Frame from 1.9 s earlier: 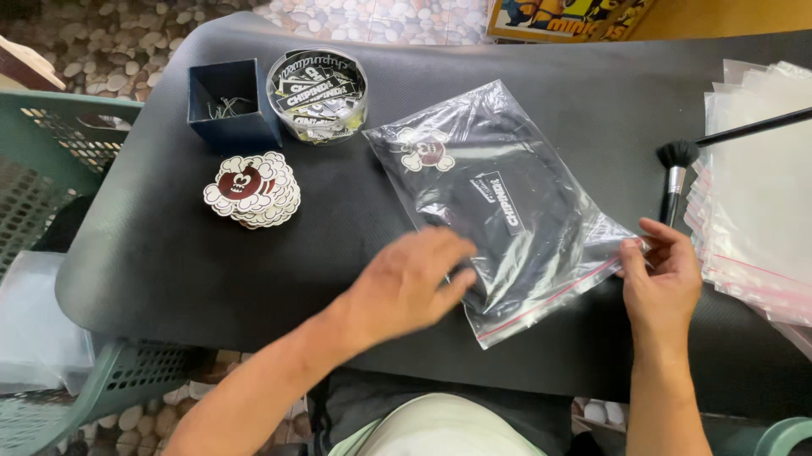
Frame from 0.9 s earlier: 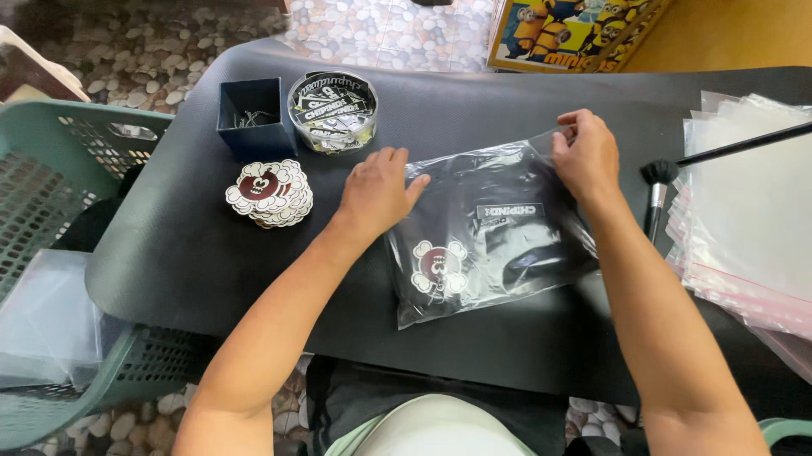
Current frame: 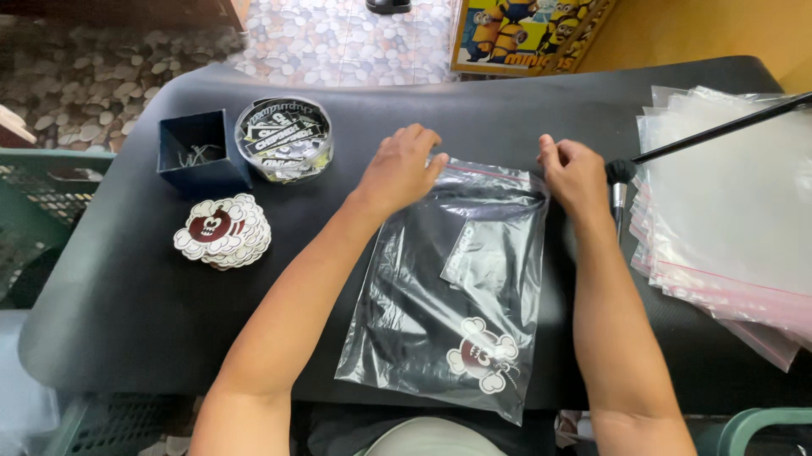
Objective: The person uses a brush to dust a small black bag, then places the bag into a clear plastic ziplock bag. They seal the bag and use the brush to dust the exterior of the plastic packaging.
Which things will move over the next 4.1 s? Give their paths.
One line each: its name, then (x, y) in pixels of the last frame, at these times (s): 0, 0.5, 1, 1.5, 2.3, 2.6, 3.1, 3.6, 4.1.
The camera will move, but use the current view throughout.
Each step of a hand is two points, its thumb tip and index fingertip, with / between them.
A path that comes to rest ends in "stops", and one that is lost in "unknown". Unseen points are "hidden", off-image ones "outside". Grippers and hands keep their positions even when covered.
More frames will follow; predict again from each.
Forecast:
left hand: (443, 160)/(437, 146) (487, 186)/(469, 180) (473, 177)/(456, 180) (473, 164)/(457, 170) (462, 169)/(451, 169) (471, 175)/(459, 172) (458, 174)/(450, 173) (479, 162)/(467, 163) (498, 169)/(487, 171)
right hand: (542, 139)/(539, 161) (526, 158)/(527, 183) (525, 187)/(520, 181) (523, 161)/(525, 148) (528, 174)/(524, 163) (525, 181)/(521, 165) (523, 184)/(522, 165) (526, 181)/(522, 168) (532, 175)/(529, 161)

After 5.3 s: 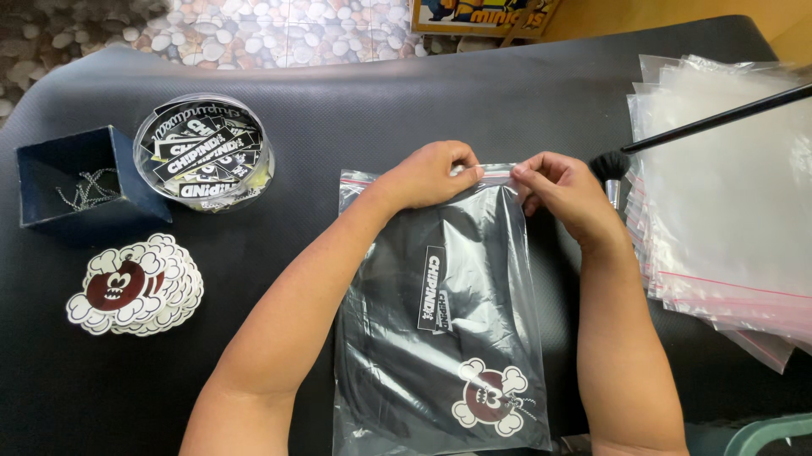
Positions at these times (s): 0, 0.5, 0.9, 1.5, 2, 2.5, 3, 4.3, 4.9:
right hand: (515, 170)/(515, 176) (510, 176)/(510, 178) (515, 173)/(511, 175) (510, 170)/(509, 174) (510, 169)/(509, 170) (492, 167)/(497, 150) (487, 171)/(494, 143) (505, 163)/(508, 140) (484, 170)/(485, 132)

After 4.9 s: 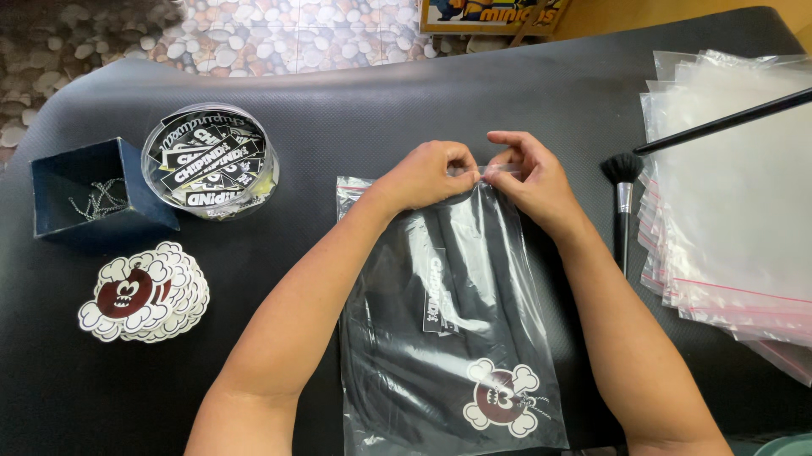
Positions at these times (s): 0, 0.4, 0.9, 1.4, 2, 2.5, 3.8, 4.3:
left hand: (475, 182)/(474, 180) (476, 181)/(475, 180) (469, 176)/(467, 178) (453, 174)/(452, 179) (455, 174)/(450, 179) (463, 176)/(449, 175) (473, 178)/(472, 178) (476, 177)/(475, 179)

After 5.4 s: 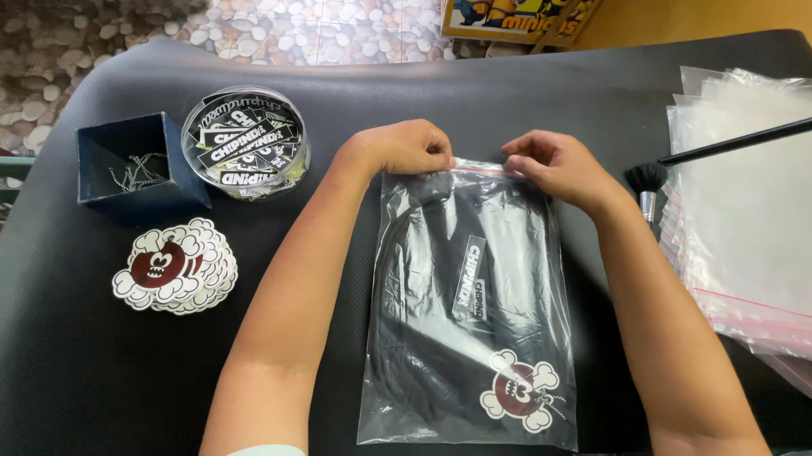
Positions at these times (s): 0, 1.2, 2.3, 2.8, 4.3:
left hand: (451, 164)/(444, 171) (468, 165)/(460, 172) (472, 162)/(462, 170) stops
right hand: (513, 164)/(506, 153) (506, 167)/(496, 157) (504, 172)/(498, 145) (502, 171)/(500, 146) (501, 164)/(495, 138)

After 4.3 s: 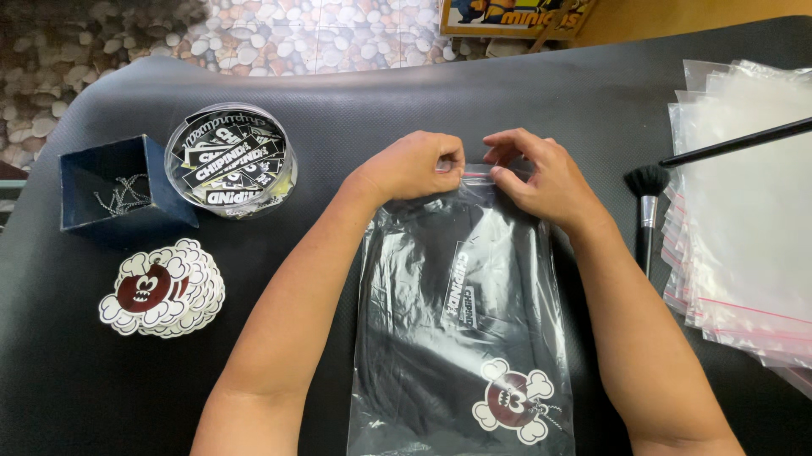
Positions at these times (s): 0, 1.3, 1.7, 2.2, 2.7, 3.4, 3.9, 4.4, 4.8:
left hand: (463, 177)/(450, 174) (455, 178)/(449, 177) (465, 178)/(451, 169) (468, 175)/(456, 179) (470, 177)/(456, 177) (465, 175)/(456, 177) (448, 175)/(439, 176) (435, 172)/(427, 174) (433, 176)/(424, 176)
right hand: (492, 173)/(485, 146) (485, 184)/(477, 155) (483, 183)/(475, 154) (495, 180)/(484, 159) (493, 181)/(485, 156) (500, 175)/(485, 147) (482, 180)/(467, 147) stops

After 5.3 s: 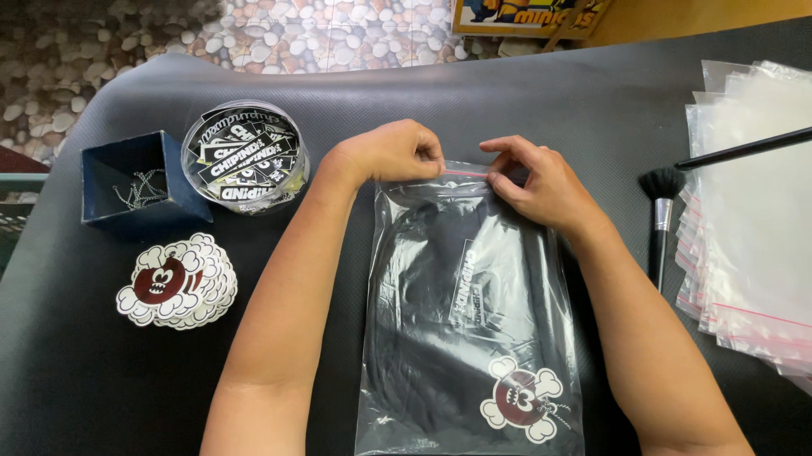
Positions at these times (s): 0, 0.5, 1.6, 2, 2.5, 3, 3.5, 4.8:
left hand: (441, 175)/(435, 176) (438, 174)/(436, 174) (385, 164)/(397, 160) (375, 164)/(381, 149) (381, 162)/(384, 138) (384, 161)/(390, 149) (390, 163)/(391, 164) (392, 165)/(397, 165)

